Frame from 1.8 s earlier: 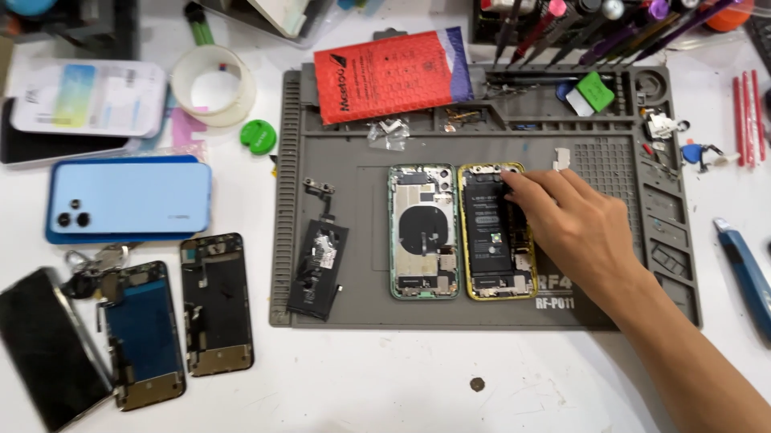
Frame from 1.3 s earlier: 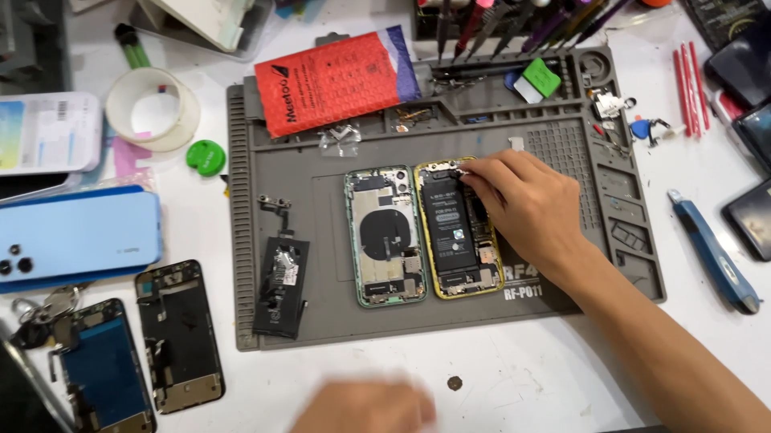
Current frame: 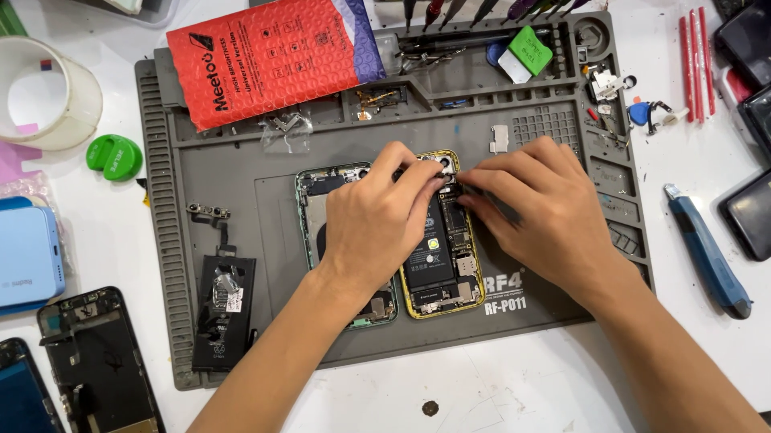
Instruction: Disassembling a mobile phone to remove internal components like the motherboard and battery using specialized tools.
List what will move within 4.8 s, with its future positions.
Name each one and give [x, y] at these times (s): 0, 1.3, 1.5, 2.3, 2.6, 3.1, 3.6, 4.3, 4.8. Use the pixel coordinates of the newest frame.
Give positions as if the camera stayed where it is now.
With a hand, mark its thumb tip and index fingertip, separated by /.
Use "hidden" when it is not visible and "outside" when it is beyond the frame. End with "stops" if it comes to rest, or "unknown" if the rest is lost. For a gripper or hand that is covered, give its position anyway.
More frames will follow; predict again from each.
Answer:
red precision screwdriver: [435, 10] [435, 10] [435, 10] [435, 10] [435, 10] [435, 10] [435, 10] [435, 10] outside
left hand: [436, 173]/[433, 175] [434, 191]/[438, 176] [440, 190]/[440, 176] [388, 194]/[418, 197] [399, 185]/[418, 189] [398, 179]/[414, 186] [389, 196]/[433, 182] [424, 188]/[430, 184] [398, 192]/[424, 182]
right hand: [461, 191]/[465, 175] [463, 188]/[465, 183] [463, 188]/[464, 183] [477, 178]/[473, 174] [480, 177]/[475, 172] [482, 227]/[468, 229] [678, 182]/[666, 167] [439, 46]/outside [429, 1]/[450, 1]

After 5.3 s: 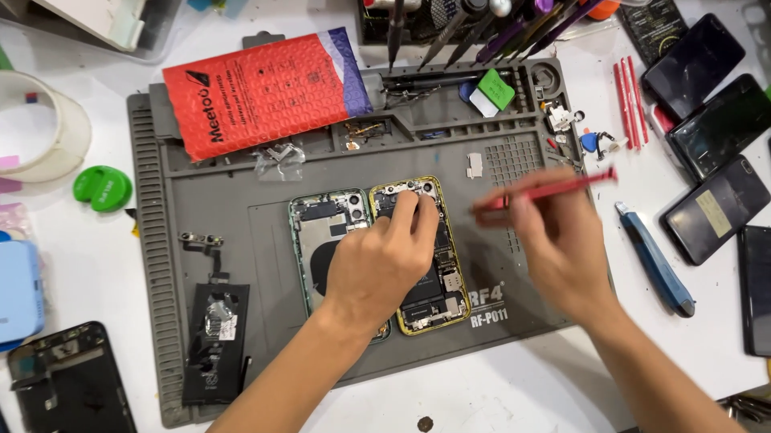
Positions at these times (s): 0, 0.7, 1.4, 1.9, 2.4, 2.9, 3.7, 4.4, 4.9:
red precision screwdriver: [542, 191] [514, 243] [505, 258] [505, 250] [525, 245] [520, 247] [521, 283] [519, 280] [530, 253]
left hand: [392, 214]/[417, 207] [390, 216]/[421, 202] [385, 211]/[419, 199] [382, 217]/[419, 203] [391, 221]/[418, 207] [398, 260]/[427, 260] [433, 280]/[433, 277] [436, 288]/[431, 290] [434, 284]/[433, 284]
right hand: [512, 199]/[506, 194] [489, 252]/[481, 243] [486, 262]/[479, 249] [487, 258]/[479, 239] [501, 255]/[514, 245] [497, 259]/[506, 250] [494, 287]/[495, 293] [494, 288]/[513, 272] [509, 258]/[532, 252]

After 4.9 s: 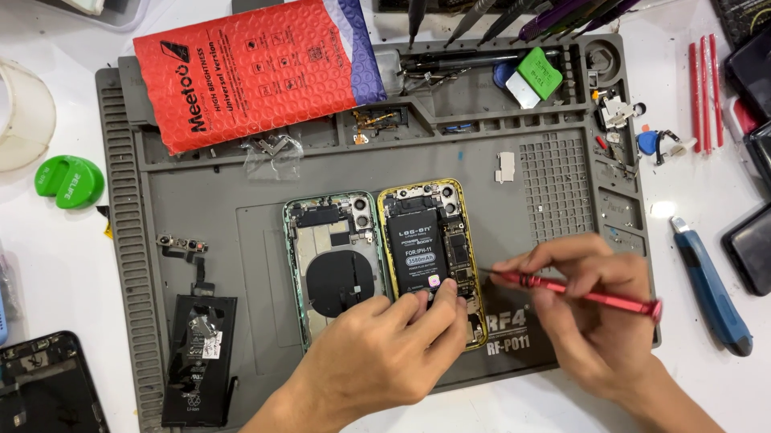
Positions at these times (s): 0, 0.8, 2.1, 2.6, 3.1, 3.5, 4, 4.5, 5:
red precision screwdriver: [571, 290] [550, 253] [552, 243] [553, 285] [547, 275] [558, 285] [556, 285] [557, 288] [556, 318]
left hand: [450, 316]/[449, 313] [438, 303]/[448, 309] [430, 299]/[444, 312] [431, 298]/[444, 314] [444, 308]/[448, 312] [447, 303]/[444, 313] [442, 305]/[461, 303] [457, 324]/[449, 319] [471, 347]/[456, 341]
right hand: [542, 290]/[573, 288] [520, 249]/[549, 245] [526, 240]/[546, 238] [521, 278]/[536, 274] [517, 273]/[533, 271] [531, 288]/[556, 270] [538, 290]/[564, 279] [547, 295]/[564, 286] [533, 312]/[541, 317]

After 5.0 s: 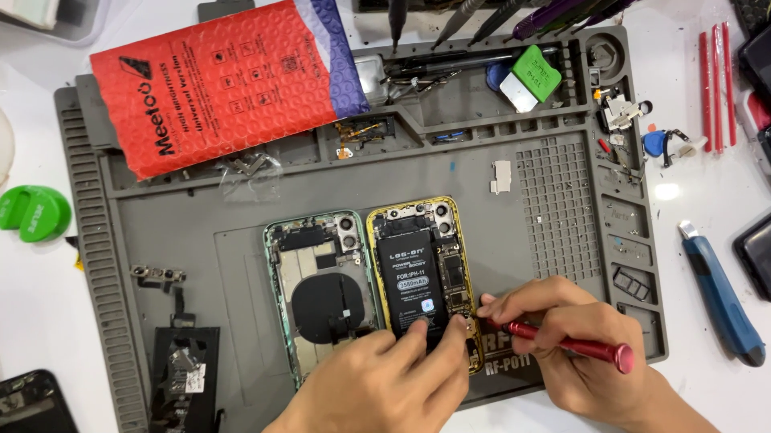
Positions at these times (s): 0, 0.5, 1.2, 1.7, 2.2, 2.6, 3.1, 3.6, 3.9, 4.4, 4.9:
red precision screwdriver: [554, 339] [560, 368] [527, 344] [524, 344] [519, 369] [524, 334] [512, 341] [502, 346] [497, 349] [497, 350] [520, 351]
left hand: [465, 371]/[450, 363] [454, 345]/[462, 337] [471, 353]/[462, 316] [471, 334]/[439, 337] [468, 347]/[442, 327] [460, 342]/[464, 315] [460, 330]/[422, 366] [458, 331]/[430, 359] [472, 353]/[452, 313] [479, 361]/[453, 316] [469, 340]/[461, 315]
right hand: [530, 331]/[539, 339] [543, 349]/[528, 368] [521, 365]/[514, 359] [500, 335]/[520, 358] [513, 381]/[487, 345] [508, 344]/[522, 347] [544, 361]/[508, 341] [511, 375]/[486, 342] [516, 390]/[488, 353] [516, 397]/[488, 358] [506, 365]/[488, 343]

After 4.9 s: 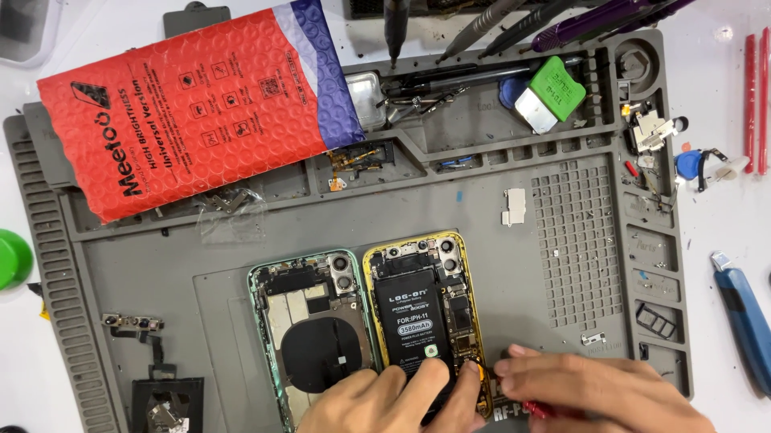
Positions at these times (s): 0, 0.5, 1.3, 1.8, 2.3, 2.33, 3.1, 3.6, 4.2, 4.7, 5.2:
red precision screwdriver: [536, 410] outside outside outside [533, 412] [534, 413] [551, 429] outside outside [448, 32] outside
left hand: [479, 394]/[470, 364] [468, 399]/[466, 368] [488, 428]/[461, 378] [475, 418]/[466, 387] [483, 429]/[462, 387] [482, 427]/[465, 388] [466, 378]/[468, 360] [455, 412]/[468, 380] [461, 418]/[467, 389] [451, 393]/[460, 381] [435, 380]/[457, 377]
right hand: [521, 425]/[500, 398] outside/[501, 403] outside [527, 424]/[542, 432] [527, 403]/[509, 367] [527, 405]/[511, 372] [541, 412]/[533, 418] outside [705, 159]/outside [428, 46]/outside [442, 2]/outside

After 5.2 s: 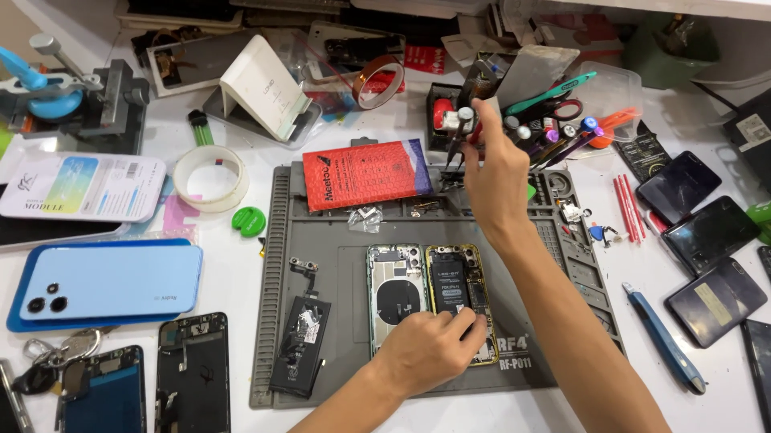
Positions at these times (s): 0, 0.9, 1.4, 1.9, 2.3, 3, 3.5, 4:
phone motherboard: [476, 292] [476, 292] [476, 292] [473, 296] [493, 290] [455, 305] [455, 293] [455, 309]
left hand: [462, 323]/[475, 323] [461, 324]/[474, 322] [469, 322]/[475, 319] [469, 304]/[472, 298] [454, 297]/[448, 295] [452, 307]/[448, 306] [455, 299]/[458, 299] [460, 311]/[453, 300]
right hand: [470, 144]/[475, 104] [469, 140]/[468, 106] [481, 161]/[481, 114] [479, 306]/[471, 281] [514, 297]/[501, 299] [487, 305]/[488, 269] [456, 320]/[470, 297] [460, 337]/[467, 309]

